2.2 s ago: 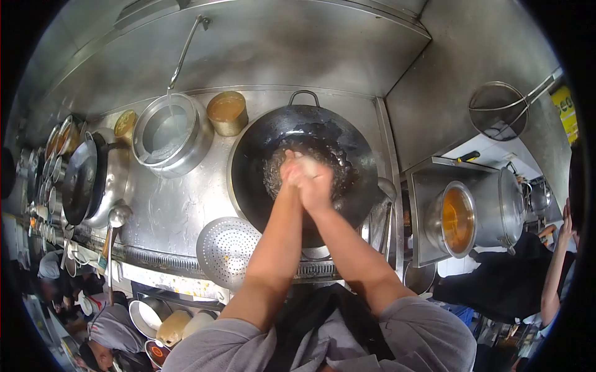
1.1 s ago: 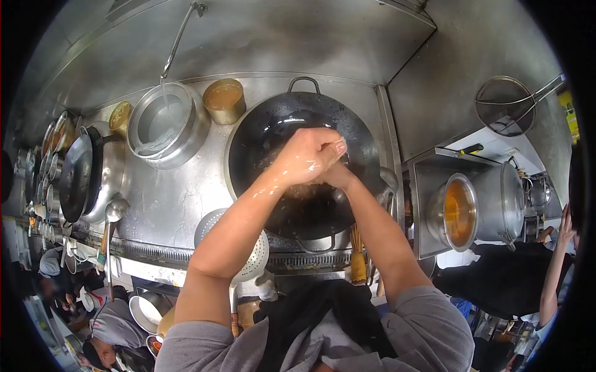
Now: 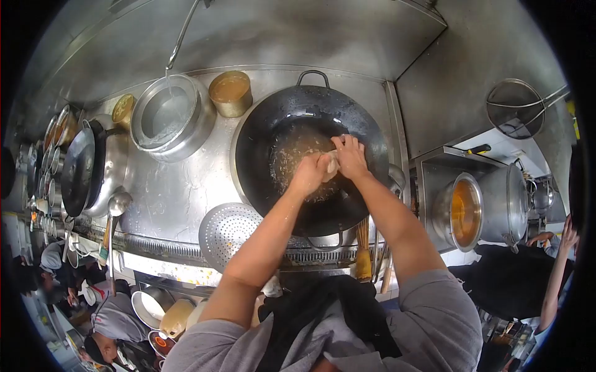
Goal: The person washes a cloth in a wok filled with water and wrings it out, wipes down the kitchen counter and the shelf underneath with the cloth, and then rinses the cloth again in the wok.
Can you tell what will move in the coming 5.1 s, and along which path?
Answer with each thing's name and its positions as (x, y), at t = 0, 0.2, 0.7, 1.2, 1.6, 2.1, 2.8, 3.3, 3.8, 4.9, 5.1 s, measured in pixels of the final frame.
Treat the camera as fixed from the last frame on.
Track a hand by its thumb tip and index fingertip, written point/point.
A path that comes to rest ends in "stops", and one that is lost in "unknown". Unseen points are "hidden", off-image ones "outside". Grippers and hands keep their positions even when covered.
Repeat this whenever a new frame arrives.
beige cloth: (332, 165) (320, 184) (324, 148) (350, 150) (345, 153) (363, 164) (381, 175) (406, 226) (424, 246) (427, 362) (401, 240)
large black wok: (312, 160) (312, 160) (312, 160) (312, 160) (312, 160) (312, 160) (312, 160) (315, 153) (336, 121) (316, 141) (312, 160)
left hand: (326, 159)/(325, 160) (304, 174)/(304, 169) (306, 174)/(288, 146) (349, 155)/(340, 119) (352, 126)/(344, 125) (343, 93)/(351, 85) (344, 200)/(338, 186) (340, 237)/(333, 235) (366, 153)/(346, 130) (360, 235)/(356, 225) (347, 255)/(344, 248)
right hand: (333, 153)/(335, 149) (335, 178)/(329, 162) (331, 154)/(326, 139) (351, 159)/(359, 144) (360, 132)/(318, 118) (309, 128)/(315, 128) (374, 187)/(382, 172) (421, 225)/(403, 220) (436, 249)/(423, 239) (425, 362)/(454, 353) (403, 255)/(409, 231)

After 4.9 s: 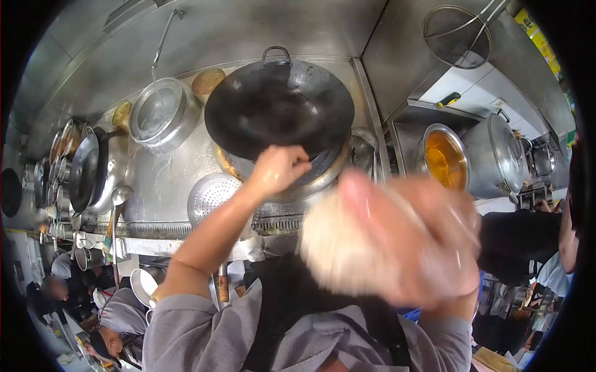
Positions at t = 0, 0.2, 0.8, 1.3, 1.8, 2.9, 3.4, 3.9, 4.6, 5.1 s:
beige cloth: (349, 244) (356, 173) (249, 163) (238, 141) (238, 141) (238, 141) (238, 141) (276, 124) (287, 139) (216, 182)
large black wok: (279, 110) (282, 130) stops
long steel ladle with wooden handle: (374, 172) (374, 172) (375, 190) (236, 98) (133, 134) (127, 96) (156, 102) (179, 108) (422, 212) (476, 264)
left hand: (308, 166)/(304, 159) (311, 200)/(307, 194) (223, 152)/(242, 142) (215, 160)/(205, 148) (187, 189)/(185, 181) (252, 130)/(254, 128) (246, 143)/(242, 133) (280, 147)/(289, 124) (273, 132)/(270, 129) (188, 165)/(184, 161)
right hand: (341, 238)/(333, 173) (355, 181)/(361, 160) (372, 223)/(381, 204) (322, 160)/(331, 130) (163, 136)/(164, 134) (253, 128)/(251, 100) (167, 133)/(165, 131) (175, 124)/(179, 118) (343, 224)/(347, 182) (403, 279)/(415, 255)

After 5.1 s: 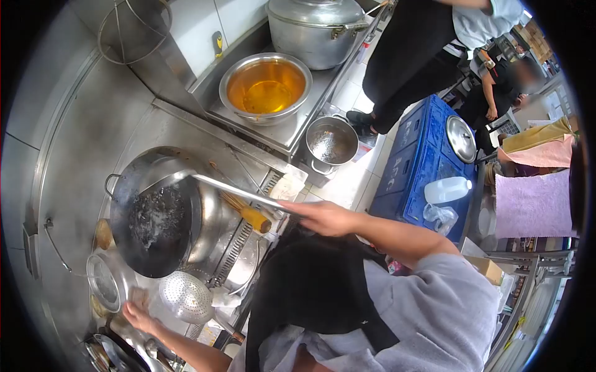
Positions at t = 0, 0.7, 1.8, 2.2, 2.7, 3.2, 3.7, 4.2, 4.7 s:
beige cloth: (139, 299) (183, 310) (177, 317) (179, 307) (176, 301) (171, 321) (168, 322) (162, 330) (155, 336)
long steel ladle with wooden handle: (242, 193) (348, 158) (333, 147) (352, 172) (288, 213) (266, 198) (181, 196) (111, 236) (110, 290)
left hand: (127, 303)/(126, 301) (170, 309)/(171, 309) (166, 319)/(168, 318) (172, 305)/(173, 305) (171, 302)/(174, 302) (170, 323)/(172, 322) (171, 324)/(172, 322) (176, 322)/(177, 320) (173, 328)/(175, 326)
right hand: (306, 222)/(281, 200) (349, 165)/(353, 166) (332, 148)/(333, 148) (364, 193)/(361, 178) (330, 248)/(317, 217) (301, 232)/(273, 212) (206, 221)/(181, 206) (127, 261)/(110, 249) (104, 298)/(104, 300)

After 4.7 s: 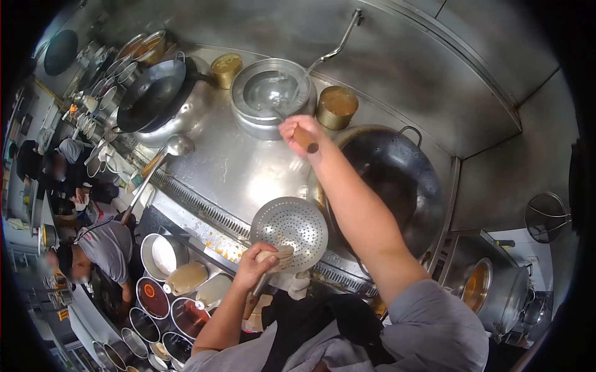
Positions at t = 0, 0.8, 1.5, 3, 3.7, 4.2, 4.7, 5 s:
beige cloth: (277, 257) (377, 185) (401, 197) (388, 211) (430, 361) outside outside outside
long steel ladle with wooden handle: (284, 117) (434, 231) (419, 288) (409, 285) (409, 285) (409, 285) hidden hidden
left hand: (275, 257)/(274, 253) (391, 184)/(388, 179) (419, 187)/(413, 187) (399, 187)/(403, 183) (429, 359)/(435, 356) outside outside outside
right hand: (286, 120)/(281, 119) (444, 284)/(448, 247) (400, 316)/(420, 302) (393, 223)/(395, 221) outside/(447, 366) outside outside outside

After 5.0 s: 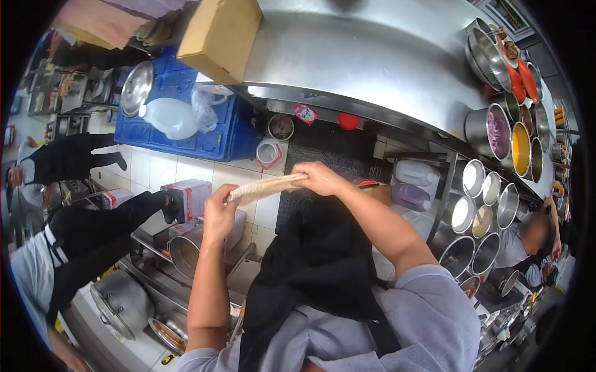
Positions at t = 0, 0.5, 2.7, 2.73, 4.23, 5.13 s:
beige cloth: (266, 188) (280, 161) (290, 94) (290, 94) (290, 94) (279, 105)
white cardboard box with brown tape: hidden hidden (295, 69) (296, 69) (295, 80) (273, 105)
left hand: (238, 200)/(239, 192) (258, 175)/(255, 156) (202, 141)/(194, 138) (202, 141)/(194, 138) (201, 148)/(193, 145) (271, 130)/(266, 121)
right hand: (295, 182)/(297, 179) (292, 141)/(280, 145) (326, 79)/(330, 72) (326, 79)/(330, 72) (310, 73)/(316, 65) (282, 103)/(283, 95)

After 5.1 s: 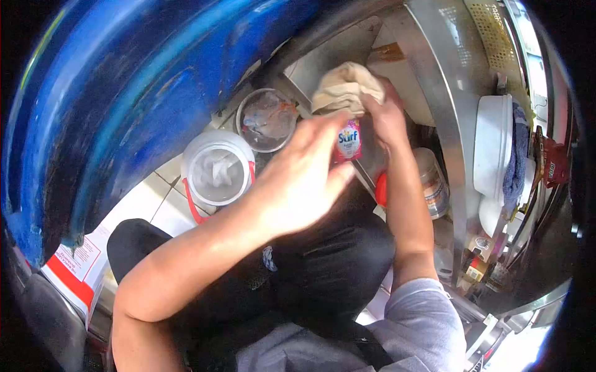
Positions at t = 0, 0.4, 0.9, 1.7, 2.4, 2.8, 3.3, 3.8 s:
beige cloth: (346, 89) hidden hidden (336, 183) (287, 205) (311, 222) (305, 185) (297, 186)
left hand: (344, 170)/(343, 119) (243, 282)/(247, 234) (216, 259)/(221, 227) (341, 175)/(336, 160) (298, 196)/(298, 188) (322, 217)/(326, 203) (314, 173)/(317, 168) (302, 175)/(304, 171)
right hand: (363, 94)/(368, 77) (339, 51)/(346, 43) (344, 42)/(351, 38) (410, 143)/(417, 140) (412, 149)/(416, 147) (420, 128)/(423, 124) (430, 99)/(433, 97) (357, 121)/(360, 121)

